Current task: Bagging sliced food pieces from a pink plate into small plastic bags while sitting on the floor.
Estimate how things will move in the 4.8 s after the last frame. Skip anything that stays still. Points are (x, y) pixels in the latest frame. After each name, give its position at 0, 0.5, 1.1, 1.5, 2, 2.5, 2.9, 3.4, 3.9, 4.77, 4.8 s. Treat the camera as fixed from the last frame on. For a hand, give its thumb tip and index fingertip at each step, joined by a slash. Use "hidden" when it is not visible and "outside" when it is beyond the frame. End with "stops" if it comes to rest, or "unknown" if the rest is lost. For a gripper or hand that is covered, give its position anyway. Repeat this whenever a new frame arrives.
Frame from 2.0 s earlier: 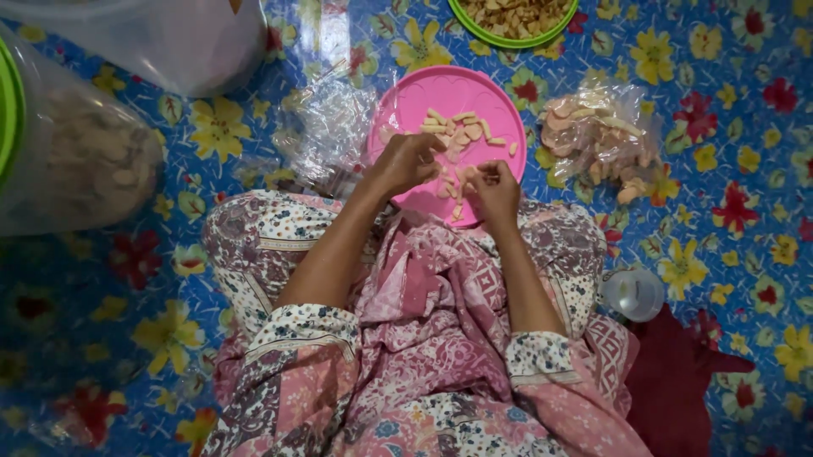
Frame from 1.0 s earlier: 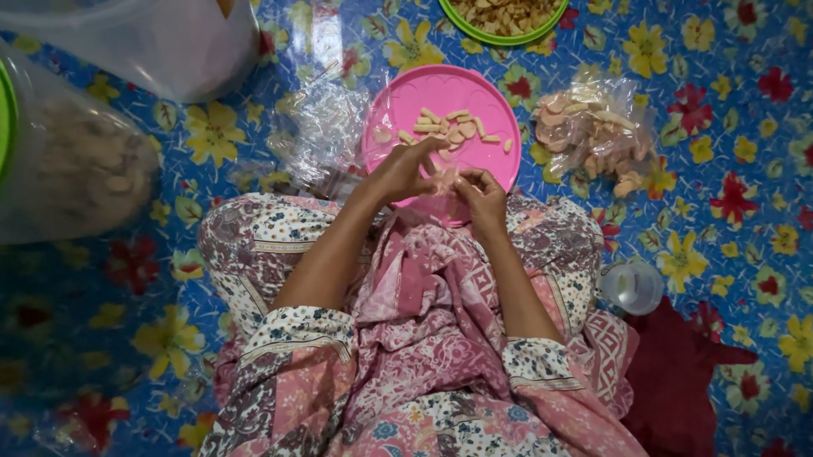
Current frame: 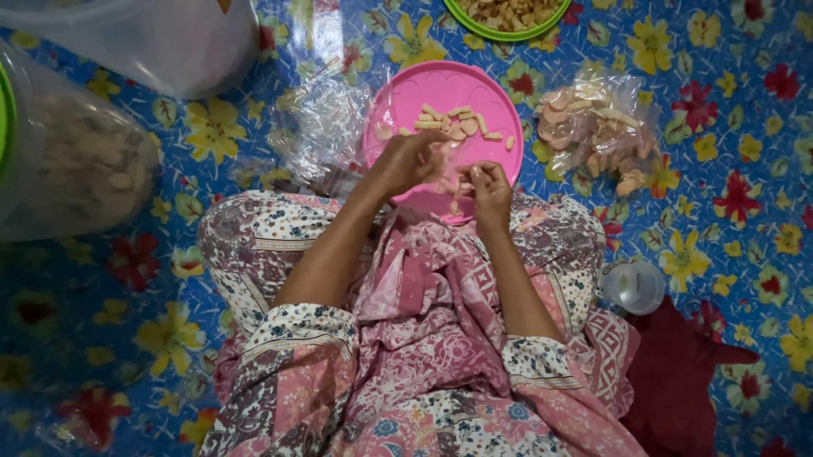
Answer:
small clear plastic bag: (445, 169) (438, 154) (440, 168) (444, 169) (443, 166) (440, 173) (437, 176) (441, 172) (443, 177) stops
left hand: (431, 169)/(447, 142) (427, 154)/(436, 131) (430, 167)/(442, 140) (434, 170)/(445, 143) (435, 166)/(443, 132) (425, 175)/(435, 151) (436, 178)/(441, 161) (437, 165)/(441, 157) (444, 167)/(446, 158) (445, 168)/(442, 165) (446, 168)/(443, 166)
right hand: (473, 170)/(475, 167) (442, 187)/(448, 182) (456, 177)/(460, 168) (455, 174)/(460, 166) (458, 168)/(456, 165) (457, 175)/(459, 171) (447, 181)/(447, 178) (454, 178)/(477, 159) (458, 172)/(460, 169) (452, 177)/(456, 179) (453, 177)/(457, 179)

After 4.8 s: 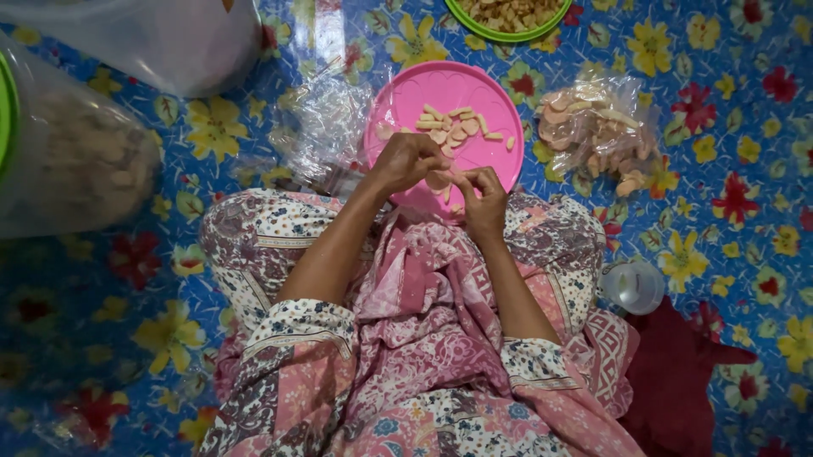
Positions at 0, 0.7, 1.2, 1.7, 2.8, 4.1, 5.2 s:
small clear plastic bag: (442, 179) (446, 176) (680, 120) (618, 122) (608, 128) stops
small clear plastic bag: hidden hidden hidden hidden (330, 110) (445, 176) (439, 143)
left hand: (448, 167)/(445, 165) (446, 145)/(445, 155) (434, 132)/(435, 121) (426, 128)/(429, 113) (363, 127)/(344, 114) (442, 176)/(447, 159) (428, 141)/(429, 113)
right hand: (455, 176)/(459, 178) (464, 181)/(467, 187) (703, 139)/(700, 140) (612, 141)/(616, 125) (461, 183)/(457, 175) (452, 189)/(454, 189) (466, 176)/(465, 174)

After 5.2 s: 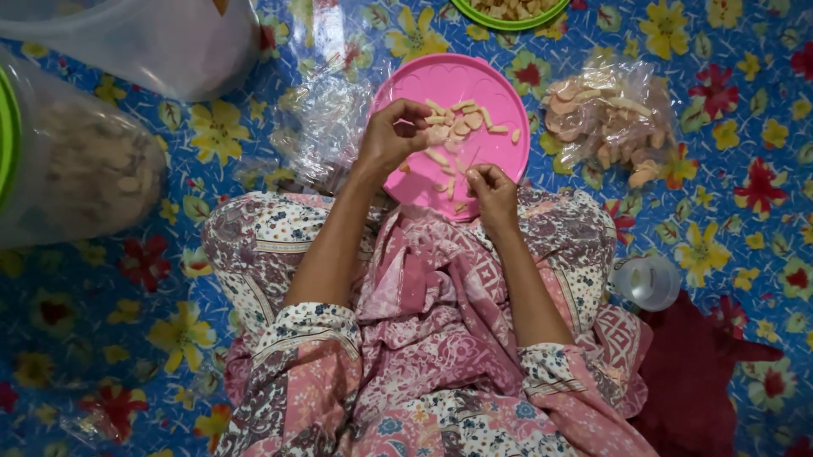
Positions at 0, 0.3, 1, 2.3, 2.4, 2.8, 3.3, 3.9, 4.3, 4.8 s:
small clear plastic bag: (440, 140) (435, 136) (457, 173) (451, 163) (451, 161) (458, 174) (437, 145) (430, 154) (439, 165) (440, 167)
left hand: (427, 138)/(428, 110) (419, 123)/(422, 108) (464, 184)/(457, 184) (436, 157)/(450, 150) (435, 153)/(448, 144) (461, 185)/(465, 160) (430, 155)/(431, 136) (424, 167)/(426, 148) (430, 173)/(434, 154) (434, 171)/(437, 152)
right hand: (469, 172)/(469, 171) (468, 173)/(469, 171) (455, 190)/(454, 183) (465, 182)/(463, 169) (468, 180)/(464, 168) (465, 189)/(463, 178) (481, 175)/(480, 163) (445, 187)/(448, 174) (449, 177)/(453, 165) (449, 177)/(452, 165)

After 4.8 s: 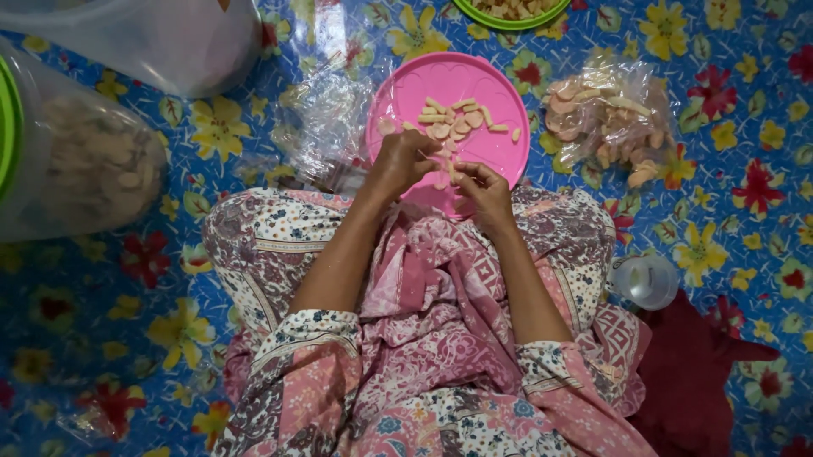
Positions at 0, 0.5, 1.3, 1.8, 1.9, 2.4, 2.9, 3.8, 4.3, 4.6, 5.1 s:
small clear plastic bag: (443, 166) (447, 171) (447, 174) (452, 172) (452, 173) (437, 142) (441, 153) (450, 165) (453, 167) (447, 169) (450, 176)
left hand: (438, 170)/(441, 152) (441, 176)/(450, 154) (441, 178)/(451, 151) (451, 177)/(458, 151) (453, 177)/(457, 152) (435, 150)/(436, 126) (437, 161)/(441, 138) (446, 172)/(451, 148) (448, 172)/(457, 147) (448, 175)/(456, 149) (454, 178)/(460, 152)
right hand: (453, 176)/(455, 165) (453, 179)/(458, 168) (449, 183)/(466, 164) (452, 179)/(467, 161) (451, 182)/(464, 163) (479, 175)/(478, 162) (458, 170)/(460, 161) (457, 166)/(462, 158) (460, 168)/(463, 159) (454, 171)/(459, 161) (456, 177)/(461, 169)

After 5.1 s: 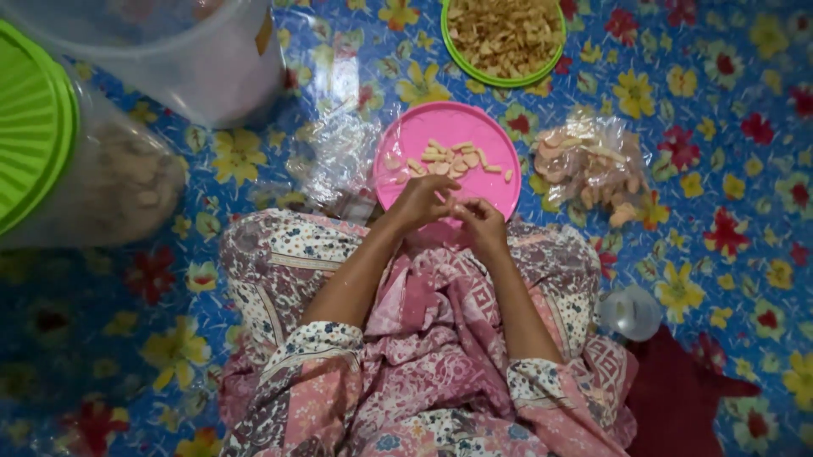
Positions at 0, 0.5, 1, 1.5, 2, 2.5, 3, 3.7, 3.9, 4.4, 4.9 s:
small clear plastic bag: (450, 207) (450, 205) (455, 202) (451, 188) (445, 172) (445, 158) (450, 169) (449, 176) (453, 177) (456, 169) (455, 181)
pale yellow food stick: hidden hidden hidden hidden hidden (462, 188) (477, 200) (472, 197) (469, 199) (470, 192) (462, 199)
left hand: (454, 208)/(460, 185) (451, 210)/(458, 183) (457, 205)/(458, 181) (447, 195)/(450, 173) (440, 184)/(443, 160) (439, 154)/(434, 127) (457, 181)/(453, 148) (451, 180)/(455, 161) (456, 189)/(462, 170) (453, 177)/(456, 158) (454, 184)/(456, 162)
right hand: (455, 209)/(459, 202) (455, 210)/(463, 202) (456, 209)/(468, 198) (453, 199)/(466, 186) (445, 203)/(447, 199) (463, 196)/(464, 189) (479, 204)/(482, 197) (475, 206)/(478, 199) (472, 205)/(475, 197) (471, 202)/(474, 194) (468, 200)/(471, 185)

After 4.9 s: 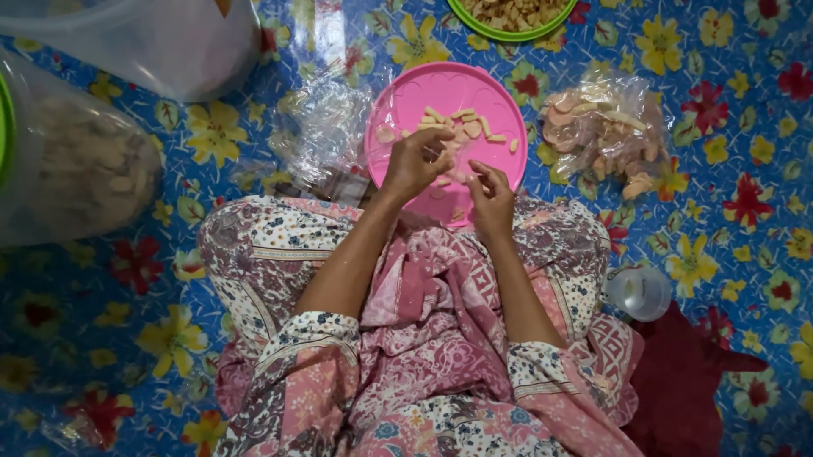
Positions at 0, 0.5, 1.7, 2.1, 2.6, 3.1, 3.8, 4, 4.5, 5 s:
small clear plastic bag: (452, 156) (452, 168) (455, 176) (446, 155) (444, 152) (447, 167) (450, 171) (451, 170) (451, 160) (453, 159)
pale yellow food stick: hidden hidden hidden (444, 179) (459, 169) (458, 173) (458, 172) (458, 166) stops
left hand: (451, 160)/(453, 135) (450, 165)/(457, 143) (456, 173)/(460, 157) (444, 161)/(447, 144) (440, 158)/(443, 140) (444, 172)/(450, 154) (449, 187)/(453, 150) (449, 184)/(456, 147) (450, 173)/(453, 129) (457, 188)/(457, 131)
right hand: (467, 177)/(470, 160) (458, 182)/(468, 170) (471, 180)/(472, 173) (458, 185)/(452, 179) (458, 181)/(460, 167) (457, 181)/(463, 167) (455, 184)/(463, 171) (456, 184)/(464, 174) (455, 179)/(465, 169) (465, 176)/(471, 172)

